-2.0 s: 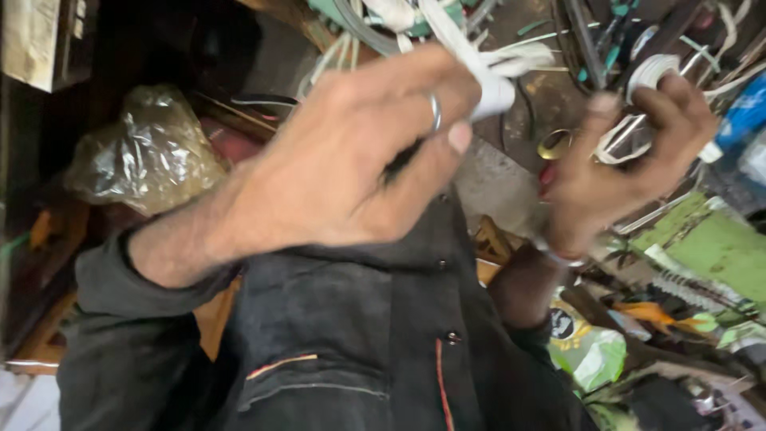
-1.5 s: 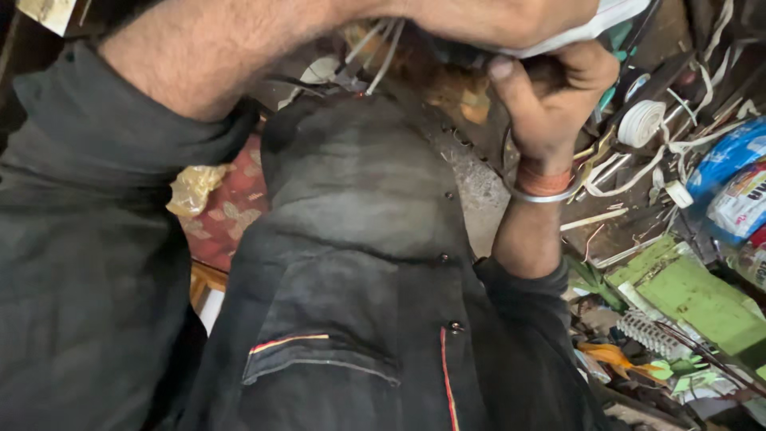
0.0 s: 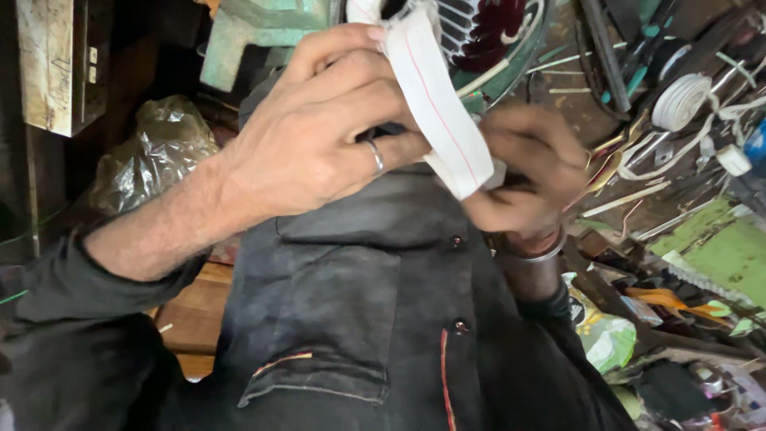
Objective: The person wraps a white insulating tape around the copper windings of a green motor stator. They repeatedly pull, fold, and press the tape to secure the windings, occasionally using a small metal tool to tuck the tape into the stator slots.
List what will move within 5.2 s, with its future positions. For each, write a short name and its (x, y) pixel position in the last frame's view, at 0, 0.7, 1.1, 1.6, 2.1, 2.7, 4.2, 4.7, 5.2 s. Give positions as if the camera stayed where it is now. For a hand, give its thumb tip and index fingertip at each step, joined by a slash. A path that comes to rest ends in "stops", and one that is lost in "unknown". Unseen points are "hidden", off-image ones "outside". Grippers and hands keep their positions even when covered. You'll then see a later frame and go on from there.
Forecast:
white insulating tape strip: (438, 108) (488, 99) (480, 96) (448, 37) (423, 28) (433, 94) (445, 215) (435, 239) (464, 216)
left hand: (392, 155)/(415, 138) (434, 149)/(432, 94) (401, 144)/(408, 126) (400, 143)/(415, 111) (392, 162)/(407, 123) (424, 125)/(415, 90) unknown
right hand: (448, 160)/(472, 141) (460, 123)/(474, 108) (459, 141)/(467, 123) (471, 109)/(488, 103) (470, 83)/(478, 56) (453, 155)/(463, 140) (535, 175)/(484, 183) (489, 207)/(461, 209) (593, 181)/(539, 198)

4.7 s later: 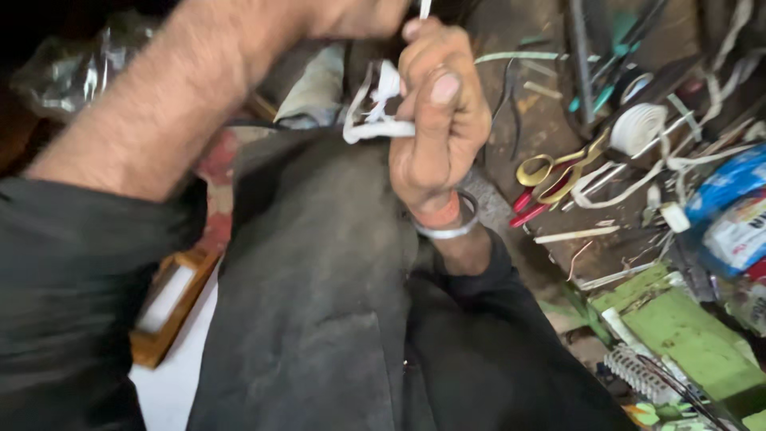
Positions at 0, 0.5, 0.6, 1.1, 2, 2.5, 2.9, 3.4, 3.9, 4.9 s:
white insulating tape strip: (381, 126) (418, 103) (423, 86) (435, 107) (406, 69) (425, 53) (426, 62) (404, 39) (412, 75) (501, 209)
right hand: (446, 81)/(417, 105) (559, 54)/(500, 93) (573, 24)/(506, 70) (478, 171)/(468, 177) (446, 146)/(447, 131) (434, 89)/(442, 59) (429, 82)/(441, 70) (411, 87)/(420, 77) (417, 106)/(437, 98) (576, 327)/(595, 313)

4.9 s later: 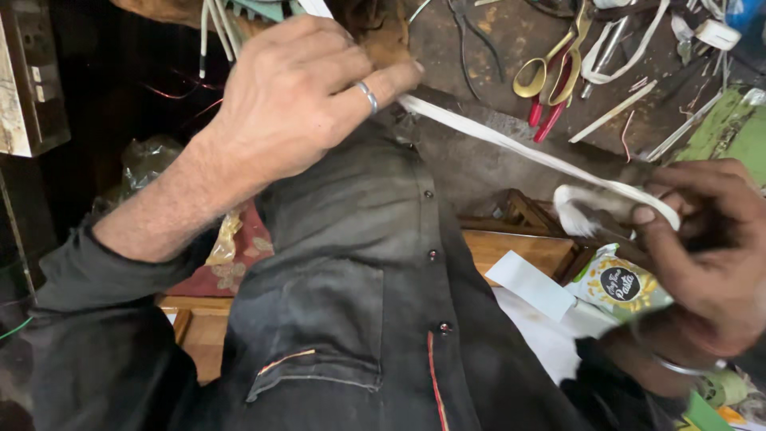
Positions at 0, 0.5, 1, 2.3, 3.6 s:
white insulating tape strip: (503, 141) (530, 176) (464, 224) (272, 134) (306, 130)
left hand: (365, 100)/(399, 71) (366, 112)/(400, 89) (337, 154)/(345, 124) (386, 166)/(373, 165) (470, 138)/(483, 114)

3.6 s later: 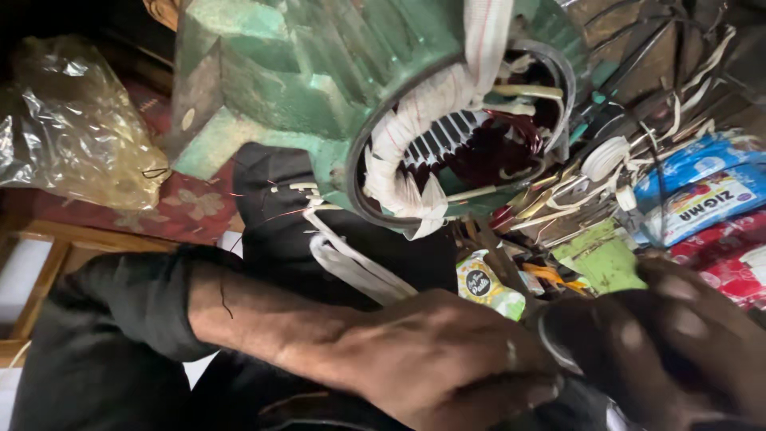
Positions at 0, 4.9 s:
white insulating tape strip: (359, 266) (468, 373)
left hand: (512, 405)/(522, 382) (492, 414)/(511, 360)

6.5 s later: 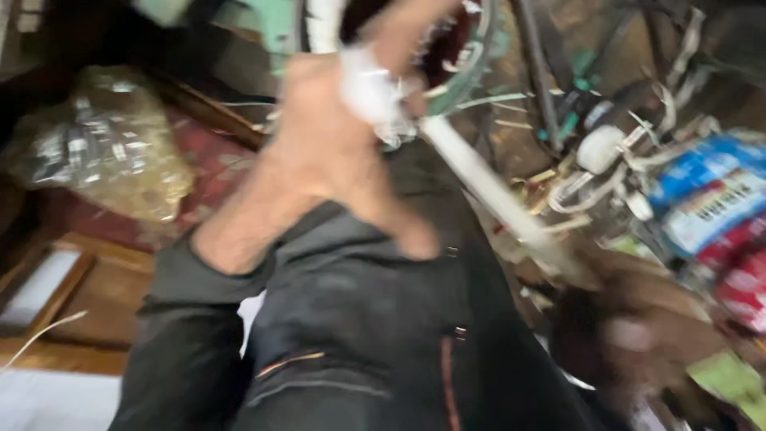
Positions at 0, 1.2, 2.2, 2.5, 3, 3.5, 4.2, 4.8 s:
white insulating tape strip: (449, 144) (492, 99) (468, 67) (431, 41) (421, 75) (485, 157) (440, 122) (480, 193)
left hand: (432, 245)/(443, 26) (439, 158)/(447, 102) (396, 139)/(388, 139) (389, 136)/(417, 122) (406, 132)/(406, 98) (404, 121)/(400, 90) (417, 98)/(411, 72) unknown
right hand: (515, 215)/(535, 190) (463, 120)/(464, 103) (447, 94)/(470, 94) (434, 89)/(452, 82) (530, 81)/(531, 79) (518, 211)/(503, 213) (444, 146)/(428, 156) (557, 137)/(514, 172)

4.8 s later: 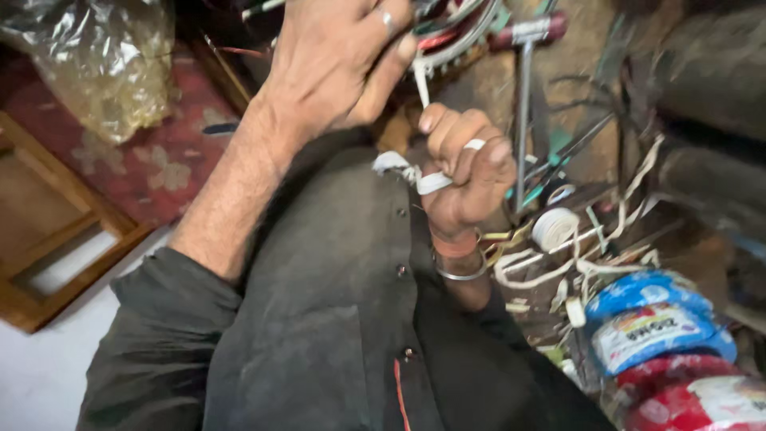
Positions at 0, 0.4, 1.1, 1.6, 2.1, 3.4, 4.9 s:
white insulating tape strip: (433, 174) (444, 159) (439, 166) (456, 170) (454, 147) (370, 151) (363, 251)
right hand: (519, 132)/(471, 169) (503, 72)/(476, 131) (424, 144)/(407, 180) (422, 157)/(425, 163) (412, 135)/(428, 140) (349, 215)/(342, 205) unknown

